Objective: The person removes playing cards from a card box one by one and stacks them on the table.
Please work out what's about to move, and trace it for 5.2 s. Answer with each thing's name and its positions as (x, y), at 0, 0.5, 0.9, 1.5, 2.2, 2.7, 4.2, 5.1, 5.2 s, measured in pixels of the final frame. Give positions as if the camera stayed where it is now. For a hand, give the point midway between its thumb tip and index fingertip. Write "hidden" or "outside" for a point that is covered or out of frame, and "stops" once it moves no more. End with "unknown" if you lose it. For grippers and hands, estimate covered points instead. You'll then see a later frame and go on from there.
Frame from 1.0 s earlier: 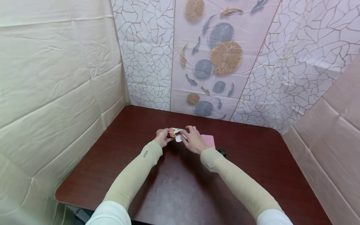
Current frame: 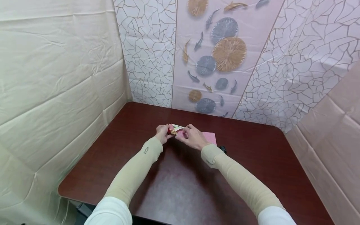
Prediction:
pink-backed playing card: (182, 134) (187, 136) (203, 131) (207, 138) (212, 138) (212, 138) (212, 138) hidden hidden
pink-backed playing card: hidden hidden hidden hidden hidden hidden (187, 133) (208, 134) (208, 135)
left hand: (174, 126) (169, 124) (168, 124) (166, 125) (174, 127) (176, 125) (170, 125) stops
right hand: (184, 136) (192, 138) (208, 134) (211, 138) (193, 131) (185, 132) (194, 135) (212, 134) (212, 135)

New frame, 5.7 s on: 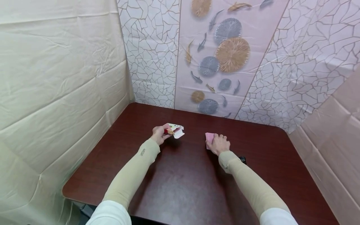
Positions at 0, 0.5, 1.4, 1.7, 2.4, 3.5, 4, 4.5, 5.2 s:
playing card box: (174, 129) (176, 130) (179, 129) (178, 129) (176, 130) (178, 132) (177, 132) (180, 133) (176, 131)
pink-backed playing card: hidden hidden hidden (183, 135) (185, 135) (214, 137) (210, 138) (213, 139) (213, 139)
left hand: (172, 126) (173, 126) (179, 125) (177, 126) (176, 128) (176, 129) (176, 129) (179, 129) (176, 127)
right hand: (214, 139) (209, 134) (186, 135) (185, 136) (190, 136) (218, 137) (214, 138) (196, 134) (187, 136)

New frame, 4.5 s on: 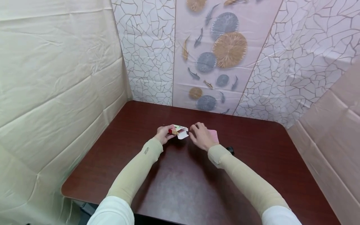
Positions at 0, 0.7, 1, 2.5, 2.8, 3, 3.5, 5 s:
pink-backed playing card: hidden (178, 133) (178, 135) (209, 132) (208, 133) (207, 134) (207, 135) (212, 136)
left hand: (177, 127) (173, 125) (173, 125) (170, 124) (170, 123) (170, 123) (171, 123) (178, 122)
right hand: (194, 131) (184, 133) (182, 135) (213, 133) (213, 135) (213, 135) (212, 132) (188, 131)

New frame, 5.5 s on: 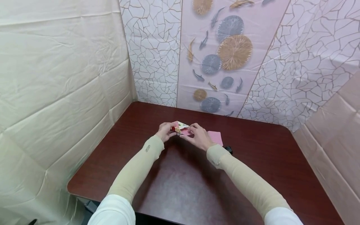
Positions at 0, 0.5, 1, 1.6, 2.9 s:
playing card box: (180, 128) (176, 125) (177, 126) (177, 127) (185, 133)
pink-backed playing card: (186, 132) (185, 132) (196, 129) (211, 129) (213, 138)
left hand: (178, 123) (173, 122) (174, 123) (175, 123) (184, 129)
right hand: (188, 134) (193, 135) (203, 133) (215, 132) (219, 133)

